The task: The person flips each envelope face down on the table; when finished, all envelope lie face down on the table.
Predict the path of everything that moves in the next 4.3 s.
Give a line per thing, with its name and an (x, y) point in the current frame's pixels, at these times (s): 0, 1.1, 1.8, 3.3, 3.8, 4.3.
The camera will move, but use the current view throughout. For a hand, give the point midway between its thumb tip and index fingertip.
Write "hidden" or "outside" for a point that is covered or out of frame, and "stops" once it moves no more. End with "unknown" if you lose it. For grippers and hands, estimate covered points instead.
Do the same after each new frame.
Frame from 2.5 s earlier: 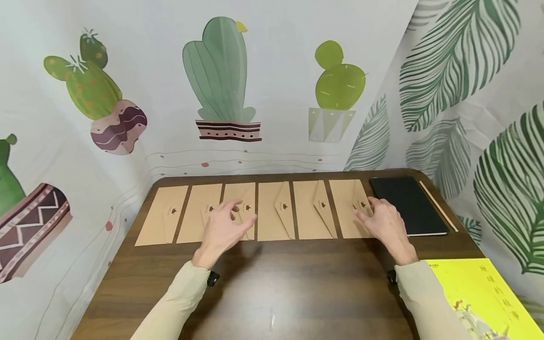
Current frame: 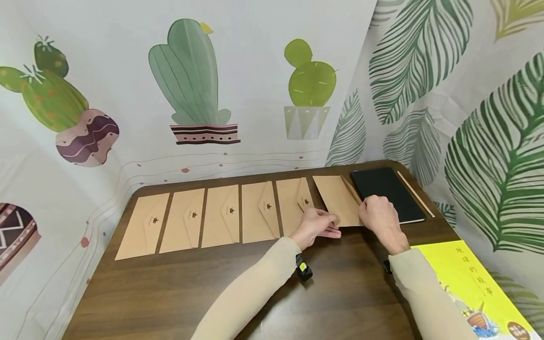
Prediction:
left hand: (340, 219) (340, 218) (343, 224) (346, 204) (341, 208) (331, 210)
right hand: (367, 211) (360, 206) (363, 205) (346, 202) (341, 214) (343, 217)

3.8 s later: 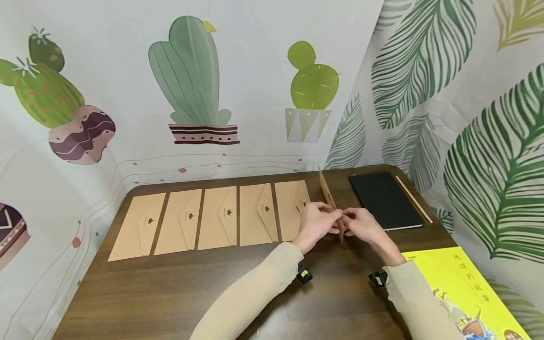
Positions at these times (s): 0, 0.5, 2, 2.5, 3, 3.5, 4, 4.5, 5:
left hand: (341, 212) (330, 213) (329, 229) (330, 229) (334, 224) (313, 213) (295, 216) (285, 216) (282, 213)
right hand: (341, 218) (342, 220) (354, 225) (354, 226) (352, 217) (322, 220) (312, 229) (318, 226) (324, 223)

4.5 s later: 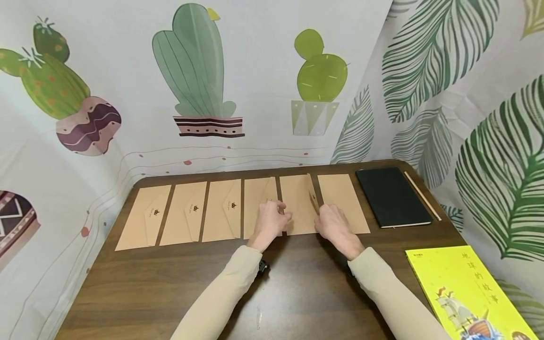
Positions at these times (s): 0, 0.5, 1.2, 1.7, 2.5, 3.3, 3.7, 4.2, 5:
brown paper envelope: (299, 203) (301, 203) (304, 201) (303, 200) (303, 200) (311, 196) (309, 199) (305, 198) (301, 202)
left hand: (290, 211) (286, 208) (294, 214) (296, 213) (296, 213) (305, 220) (310, 209) (312, 200) (302, 203)
right hand: (323, 221) (328, 218) (332, 216) (323, 208) (321, 206) (323, 205) (319, 205) (312, 206) (307, 216)

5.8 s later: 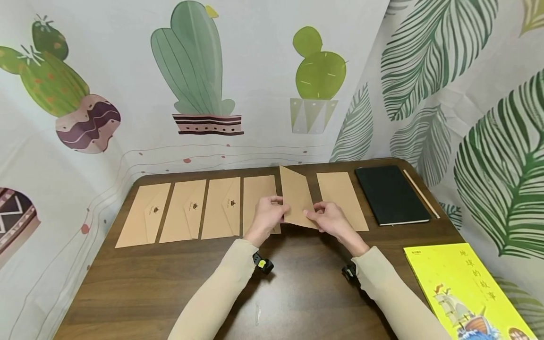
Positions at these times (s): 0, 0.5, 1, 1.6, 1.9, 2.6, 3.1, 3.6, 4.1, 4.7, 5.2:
left hand: (289, 204) (287, 210) (288, 220) (289, 220) (290, 220) (274, 209) (254, 213) (244, 213) (240, 213) (251, 214) (252, 210)
right hand: (309, 211) (313, 209) (316, 215) (317, 219) (317, 219) (289, 217) (274, 225) (276, 224) (281, 222) stops

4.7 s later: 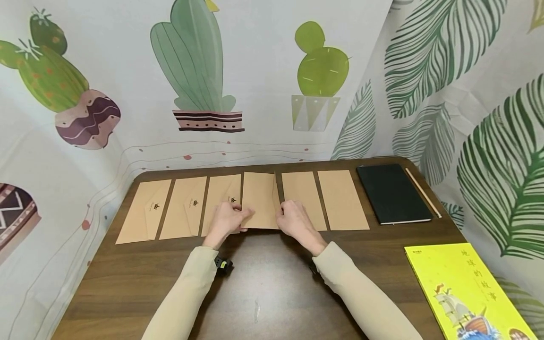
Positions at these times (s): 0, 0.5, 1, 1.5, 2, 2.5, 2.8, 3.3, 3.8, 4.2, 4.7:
left hand: (251, 211) (253, 208) (255, 208) (253, 210) (259, 215) (271, 203) (270, 199) (270, 201) (259, 203) (249, 205) (243, 207)
right hand: (284, 216) (282, 216) (277, 204) (277, 207) (279, 206) (274, 203) (270, 201) (268, 209) (265, 216) (264, 217) (269, 213)

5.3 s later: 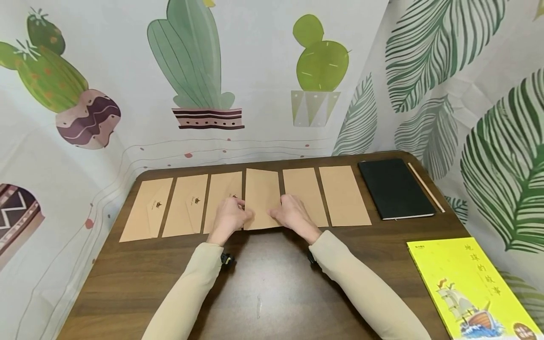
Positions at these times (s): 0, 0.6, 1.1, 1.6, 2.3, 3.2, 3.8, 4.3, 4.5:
left hand: (248, 209) (247, 218) (248, 217) (233, 207) (218, 207) (212, 207) (202, 204) (211, 204) (211, 204)
right hand: (276, 212) (277, 216) (275, 215) (246, 220) (232, 217) (232, 216) (239, 214) stops

